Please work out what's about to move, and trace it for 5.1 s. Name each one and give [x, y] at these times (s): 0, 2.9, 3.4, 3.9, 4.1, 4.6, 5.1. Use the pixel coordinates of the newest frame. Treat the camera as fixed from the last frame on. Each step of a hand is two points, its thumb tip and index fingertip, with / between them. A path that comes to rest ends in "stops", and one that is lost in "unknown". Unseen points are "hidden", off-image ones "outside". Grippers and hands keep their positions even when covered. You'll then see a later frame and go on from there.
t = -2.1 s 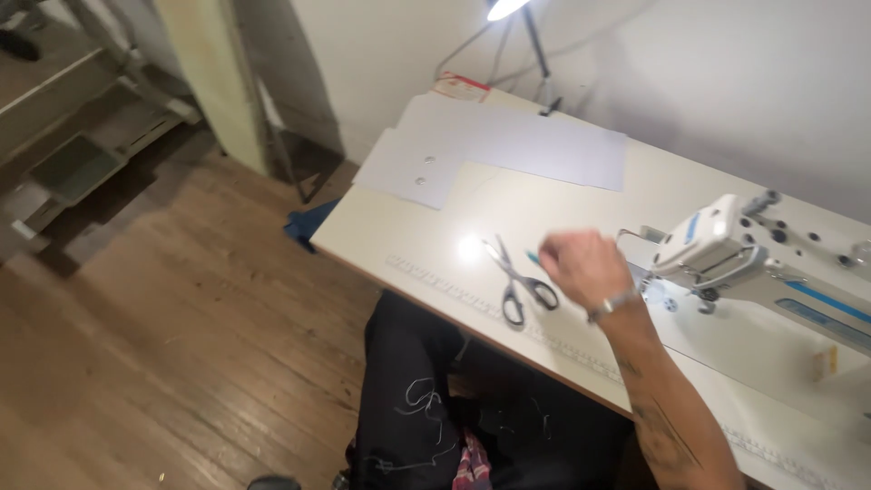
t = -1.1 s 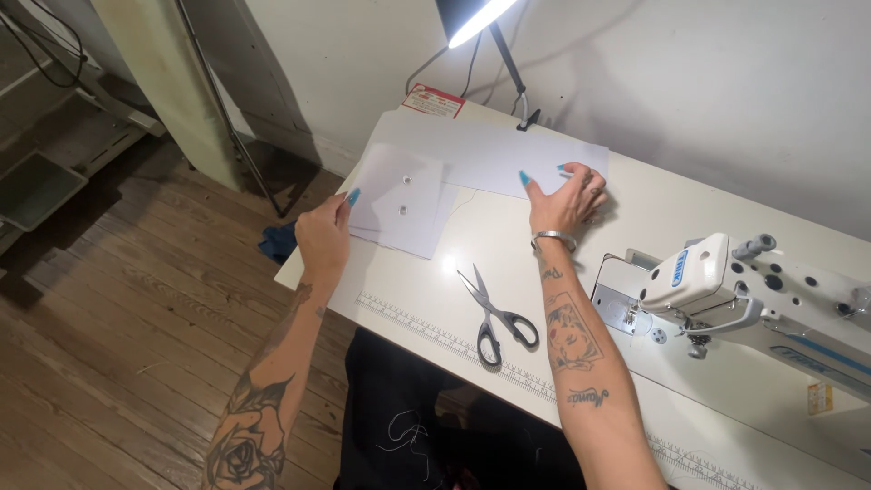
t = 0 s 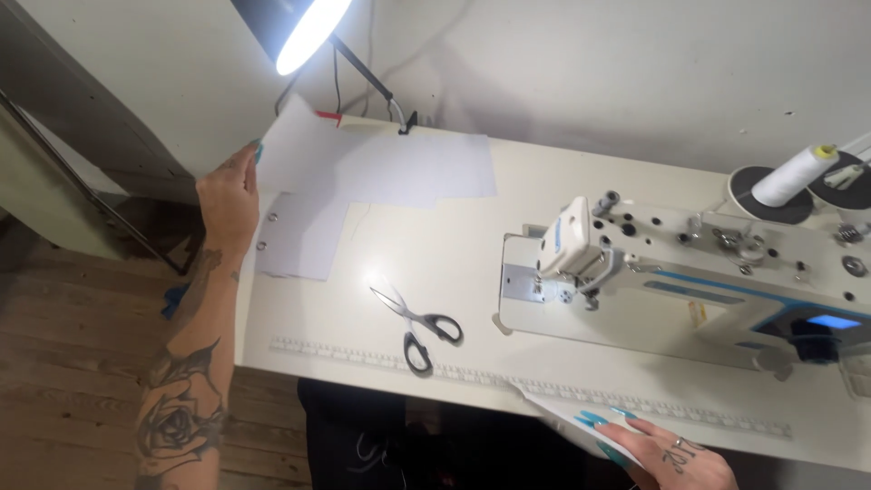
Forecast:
black-handled scissors: [412, 321] [393, 324] [360, 302] [311, 295] stops
small white fabric panel with two eyelets: [572, 419] outside outside [516, 413] [540, 385] [564, 381] [541, 398]
long white fabric strip: [367, 163] outside outside [495, 353] [432, 391] [473, 352] [456, 354]
left hand: [253, 160]/[256, 145] [487, 305]/[484, 255] [427, 346]/[451, 303] [470, 425]/[494, 353] [445, 355]/[443, 311] [406, 322]/[425, 296] [455, 383]/[469, 339]
right hand: [639, 462]/[596, 426] outside outside [583, 391]/[575, 388] [593, 350]/[587, 365] [625, 374]/[618, 366] [528, 343]/[520, 346]

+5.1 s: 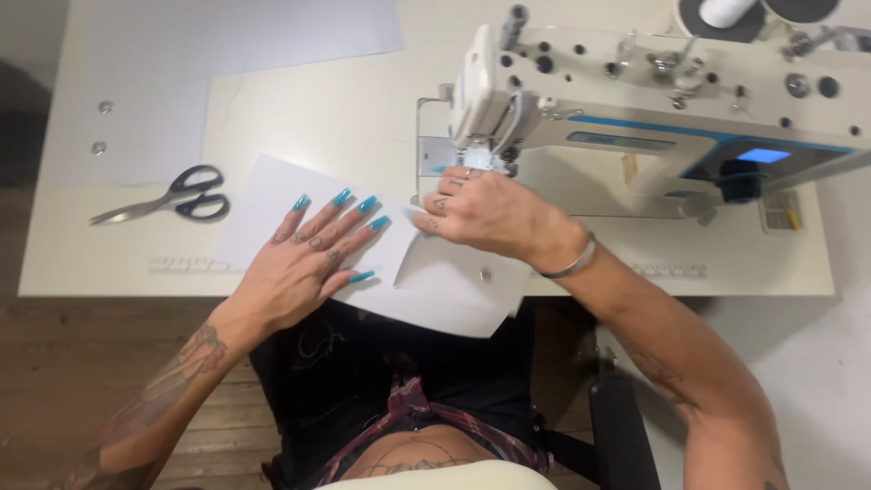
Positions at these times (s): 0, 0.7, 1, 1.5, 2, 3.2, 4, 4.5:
small white fabric panel with two eyelets: [460, 276] [432, 247] [436, 244] [436, 244] [436, 244] [404, 217] stops
long white fabric strip: [361, 245] [342, 238] [346, 235] [346, 235] [346, 235] [311, 226] stops
left hand: [363, 277]/[375, 227] [343, 260]/[349, 209] [345, 259]/[351, 208] [344, 257]/[352, 208] [358, 269]/[363, 216] [389, 281]/[403, 226] [390, 278]/[406, 226] [398, 274]/[415, 225]
right hand: [440, 221]/[429, 226] [485, 335]/[475, 280] [494, 321]/[480, 267] [489, 323]/[480, 268] [488, 320]/[481, 269] [473, 298]/[468, 244] [488, 293]/[475, 253] [487, 293]/[473, 257]

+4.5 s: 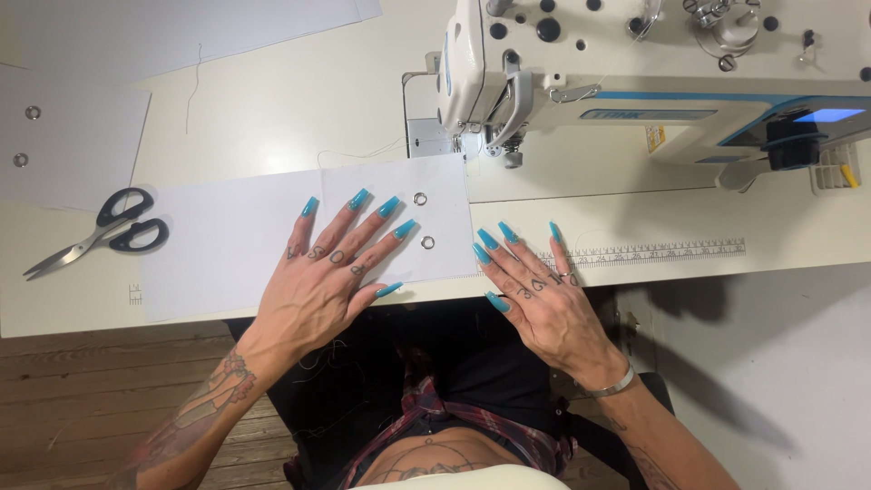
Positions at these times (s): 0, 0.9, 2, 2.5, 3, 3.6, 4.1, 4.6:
small white fabric panel with two eyelets: [399, 219] [398, 220] [396, 208] [393, 205] [394, 203] [393, 201] [391, 202] [388, 217]
long white fabric strip: [294, 238] [294, 238] [287, 222] [285, 220] [288, 219] [286, 217] [279, 218] [269, 237]
left hand: [393, 289]/[408, 231] [390, 286]/[405, 231] [380, 267]/[400, 215] [374, 264]/[397, 212] [374, 259]/[397, 208] [377, 259]/[399, 208] [377, 265]/[396, 212] [373, 279]/[389, 223]
right hand: [495, 302]/[476, 261] [485, 315]/[467, 268] [471, 310]/[463, 257] [468, 312]/[465, 257] [468, 310]/[464, 252] [470, 308]/[466, 253] [473, 312]/[464, 254] [480, 311]/[465, 259]

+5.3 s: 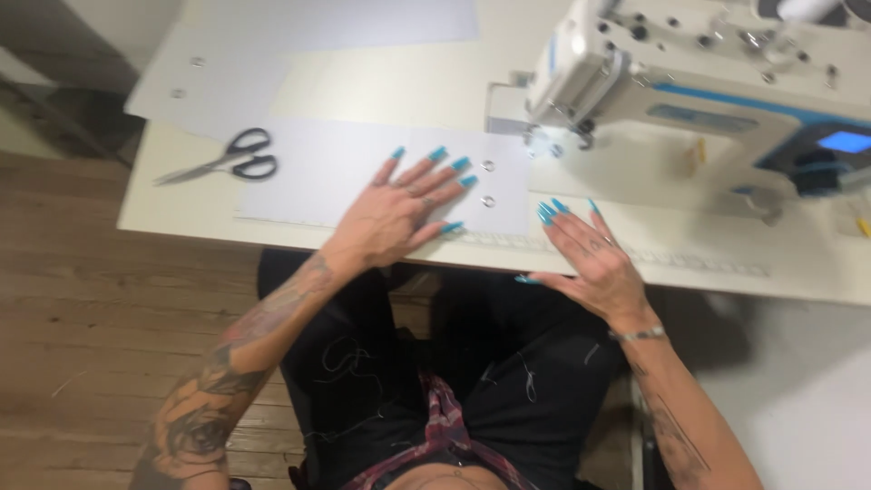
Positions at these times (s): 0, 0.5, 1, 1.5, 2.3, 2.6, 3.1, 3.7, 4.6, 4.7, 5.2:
black-handled scissors: [223, 161] [223, 161] [223, 161] [223, 161] [223, 161] [223, 161] [223, 161] [223, 161] [244, 169] [259, 195] [194, 83]
small white fabric panel with two eyelets: [470, 181] [468, 184] [468, 183] [468, 173] [472, 135] [474, 120] [477, 97] [477, 77] stops
long white fabric strip: [374, 174] [375, 176] [375, 173] [375, 172] [378, 132] [382, 115] [384, 98] [382, 83] [393, 91] stops
left hand: [459, 229]/[474, 184] [458, 233]/[471, 190] [459, 236]/[471, 192] [463, 225]/[472, 183] [468, 174]/[479, 143] [470, 158]/[482, 128] [468, 131]/[487, 104] [468, 115]/[485, 84] [253, 187]/[247, 140] [271, 213]/[268, 156] [195, 137]/[210, 106]
right hand: [528, 278]/[543, 227] [522, 282]/[521, 234] [524, 283]/[519, 238] [527, 280]/[524, 233] [522, 243]/[526, 183] [522, 228]/[527, 169] [527, 262]/[525, 200] [538, 260]/[533, 188] [485, 255]/[481, 208] [468, 250]/[462, 203] [380, 198]/[370, 138]

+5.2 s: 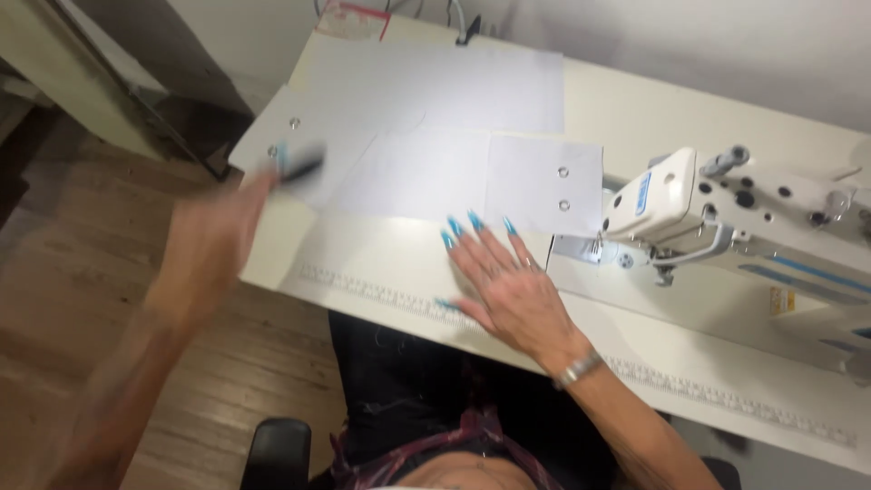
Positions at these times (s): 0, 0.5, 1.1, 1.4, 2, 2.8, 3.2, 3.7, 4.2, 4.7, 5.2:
black-handled scissors: [290, 171] [365, 95] stops
small white fabric panel with two eyelets: [544, 185] [545, 192] [535, 249] [525, 278] [533, 290] stops
long white fabric strip: [460, 177] [463, 182] [476, 296] [496, 349] [510, 358] [510, 357] [511, 358] [511, 358] [518, 359] [517, 372] [517, 373]
left hand: [282, 226]/[300, 200] [423, 156]/[450, 119] [543, 289]/[571, 257] [552, 314]/[569, 274] [549, 301]/[570, 266] [548, 298]/[570, 264] [548, 298]/[570, 264] [550, 298]/[570, 263] [565, 329]/[579, 286] [561, 367]/[584, 332] [559, 363]/[583, 331]
right hand: [439, 306]/[440, 245] [417, 268]/[434, 213] [520, 423]/[500, 351] [557, 384]/[557, 320] [580, 360]/[576, 323] [583, 352]/[578, 316] [582, 352]/[578, 316] [583, 351]/[580, 318] [598, 407]/[601, 397] [571, 408]/[561, 404] [570, 408]/[560, 402]

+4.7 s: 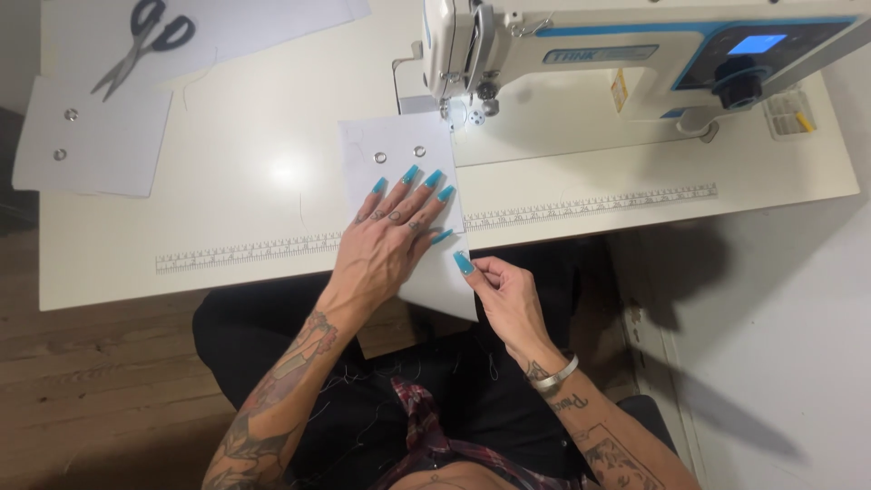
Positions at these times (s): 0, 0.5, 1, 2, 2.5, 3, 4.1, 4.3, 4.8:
small white fabric panel with two eyelets: [401, 174] [399, 177] [403, 176] [404, 191] [406, 198] [402, 192] [399, 157] [399, 149] [398, 128]
long white fabric strip: [425, 265] [425, 268] [424, 266] [414, 269] [415, 277] [410, 271] [404, 242] [405, 234] [398, 214]
left hand: [441, 235]/[449, 194] [438, 232]/[447, 193] [437, 229]/[447, 192] [436, 187]/[432, 147] [434, 194]/[431, 153] [429, 191]/[429, 150] [426, 156]/[424, 115] [427, 148]/[424, 107] [422, 127]/[421, 88]
right hand: [465, 267]/[460, 270] [461, 267]/[456, 268] [464, 267]/[459, 269] [448, 289]/[451, 242] [446, 305]/[452, 250] [438, 310]/[452, 248] [427, 268]/[447, 210] [427, 258]/[447, 200] [426, 233]/[445, 178]

